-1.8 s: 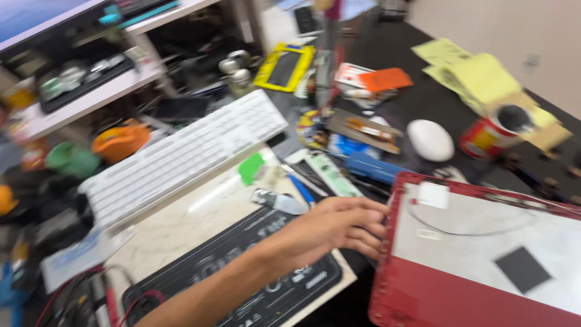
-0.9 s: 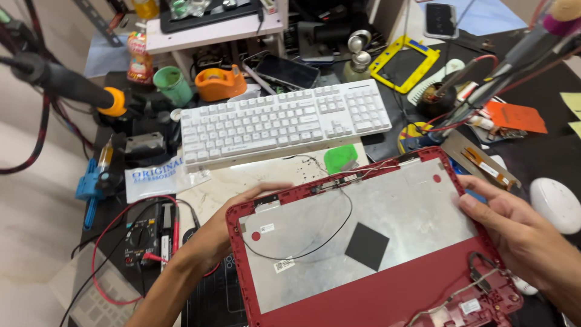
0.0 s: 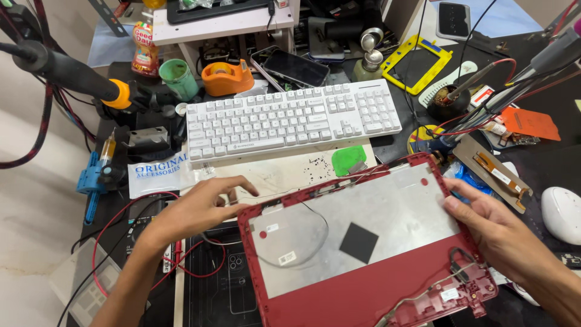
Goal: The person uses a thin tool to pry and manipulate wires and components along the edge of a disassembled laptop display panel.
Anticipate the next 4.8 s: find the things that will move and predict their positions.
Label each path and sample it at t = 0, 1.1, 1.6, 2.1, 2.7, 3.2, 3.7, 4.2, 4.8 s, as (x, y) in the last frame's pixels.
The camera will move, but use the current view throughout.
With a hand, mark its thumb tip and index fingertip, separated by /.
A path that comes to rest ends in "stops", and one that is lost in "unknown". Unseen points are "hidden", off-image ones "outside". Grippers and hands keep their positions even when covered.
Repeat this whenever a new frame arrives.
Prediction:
red laptop display back cover: (365, 247) (413, 215) (398, 214) (347, 244) (334, 258) (315, 256) (308, 259) (321, 282) (320, 276)
left hand: (252, 206)/(255, 194) (129, 225)/(136, 228) (143, 267)/(146, 265) (214, 270)/(217, 240) (321, 214)/(321, 200) (308, 204)/(313, 190) (305, 210)/(310, 198) (330, 230)/(333, 215) (327, 224)/(329, 212)
right hand: (449, 201)/(430, 189) (515, 180)/(493, 168) (494, 189)/(476, 174) (423, 197)/(405, 187) (398, 210)/(382, 202) (419, 220)/(403, 187) (435, 233)/(424, 194) (508, 199)/(515, 193) (510, 241)/(504, 228)

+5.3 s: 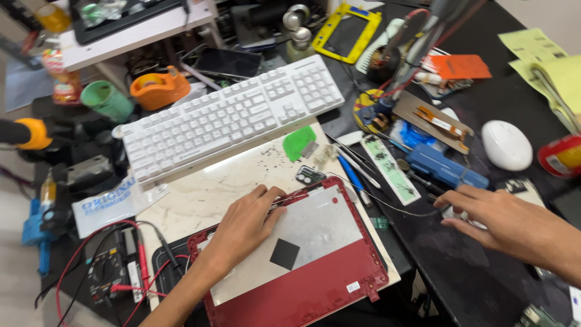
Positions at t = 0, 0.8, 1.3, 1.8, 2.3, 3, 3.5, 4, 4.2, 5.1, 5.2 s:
red laptop display back cover: (289, 260) (309, 249) (304, 257) (284, 269) stops
thin metal pry tool: (354, 156) (354, 156) (354, 156) (354, 156) (354, 156) (343, 154) (351, 181) (350, 199) (353, 197) (345, 213) (343, 211)
green laptop motherboard: (540, 319) (540, 319) outside outside outside hidden hidden hidden hidden hidden hidden
left hand: (281, 211)/(280, 197) (389, 240)/(393, 220) (421, 277)/(421, 259) (346, 226)/(345, 204) (286, 199)/(280, 182) (281, 203)/(277, 192) (268, 192)/(268, 181) (269, 197)/(269, 196) (271, 211)/(268, 207) (262, 208)/(261, 202) (262, 208)/(260, 202)
right hand: (448, 226)/(440, 209) outside/(575, 316) outside (482, 242)/(490, 209) (369, 149)/(371, 142) (355, 167)/(353, 151) (339, 192)/(344, 173) (334, 203)/(339, 194) (339, 200)/(345, 192) (322, 207)/(317, 191) (322, 207)/(316, 194)

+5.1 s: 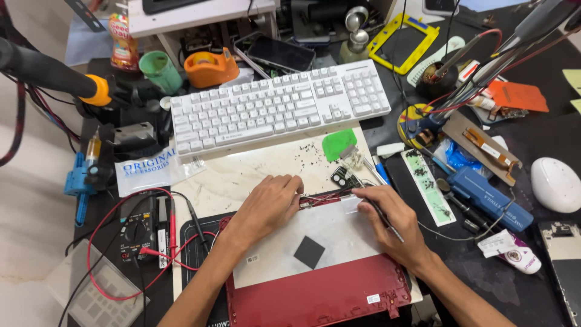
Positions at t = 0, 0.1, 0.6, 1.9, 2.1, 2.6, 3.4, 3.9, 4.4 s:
thin metal pry tool: (381, 216) (378, 214) (375, 211) (384, 196) (380, 182) (371, 202) (364, 203) (360, 203) (358, 205)
left hand: (296, 198)/(295, 192) (295, 198)/(294, 192) (258, 196)/(260, 189) (310, 209)/(312, 200) (310, 210)/(313, 201) (302, 209)/(303, 202) (305, 214)/(306, 210) (308, 217)/(310, 207) (315, 216)/(312, 207)
right hand: (359, 206)/(357, 190) (358, 207)/(354, 193) (359, 208)/(351, 198) (365, 199)/(357, 186) (364, 195)/(365, 181) (355, 209)/(357, 197) (356, 208)/(350, 200) (353, 207)/(347, 197) (352, 208)/(345, 199)

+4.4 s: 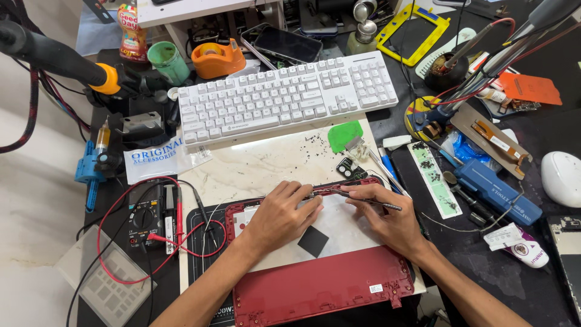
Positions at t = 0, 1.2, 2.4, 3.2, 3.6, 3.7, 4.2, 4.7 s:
thin metal pry tool: (363, 199) (364, 195) (380, 194) stops
left hand: (320, 209)/(317, 200) (317, 208)/(322, 192) (329, 203)/(325, 192) stops
right hand: (357, 202)/(350, 192) (352, 201)/(355, 193) (361, 200)/(366, 189) (362, 198)/(366, 186) stops

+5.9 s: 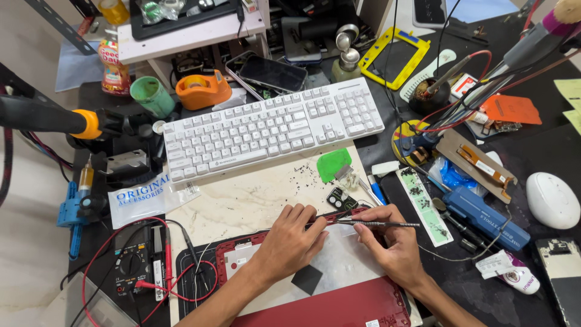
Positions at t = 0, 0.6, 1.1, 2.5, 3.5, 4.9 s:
left hand: (325, 236)/(320, 226) (326, 237)/(321, 227) (325, 237)/(319, 228) (325, 235)/(319, 224) (323, 237)/(329, 224) (324, 239)/(332, 222)

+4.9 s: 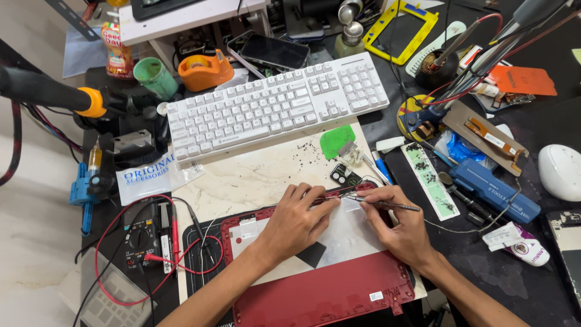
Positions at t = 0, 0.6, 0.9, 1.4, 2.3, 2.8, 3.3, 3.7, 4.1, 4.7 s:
red laptop display back cover: (315, 263) (315, 263) (315, 263) (315, 263) (313, 267) (327, 257) (355, 250) (354, 253) stops
thin metal pry tool: (381, 203) (384, 198) (386, 200) (385, 201) (400, 218) (404, 162) (365, 154) (350, 157) (374, 180) (365, 185)
left hand: (327, 219)/(335, 202) (328, 219)/(335, 200) (330, 218)/(335, 201) (348, 216)/(333, 182) (346, 222)/(328, 199) (336, 195)/(336, 188) (322, 198)/(322, 171) (319, 206)/(319, 171) (315, 203)/(315, 172) (316, 201)/(316, 174)
right hand: (365, 209)/(367, 198) (366, 206)/(369, 196) (366, 207)/(369, 197) (365, 205)/(370, 196) (371, 211)/(381, 204) (405, 154)/(395, 161) (354, 161)/(355, 154) (351, 167)/(342, 152) (372, 182)/(362, 179) (357, 192)/(358, 184)

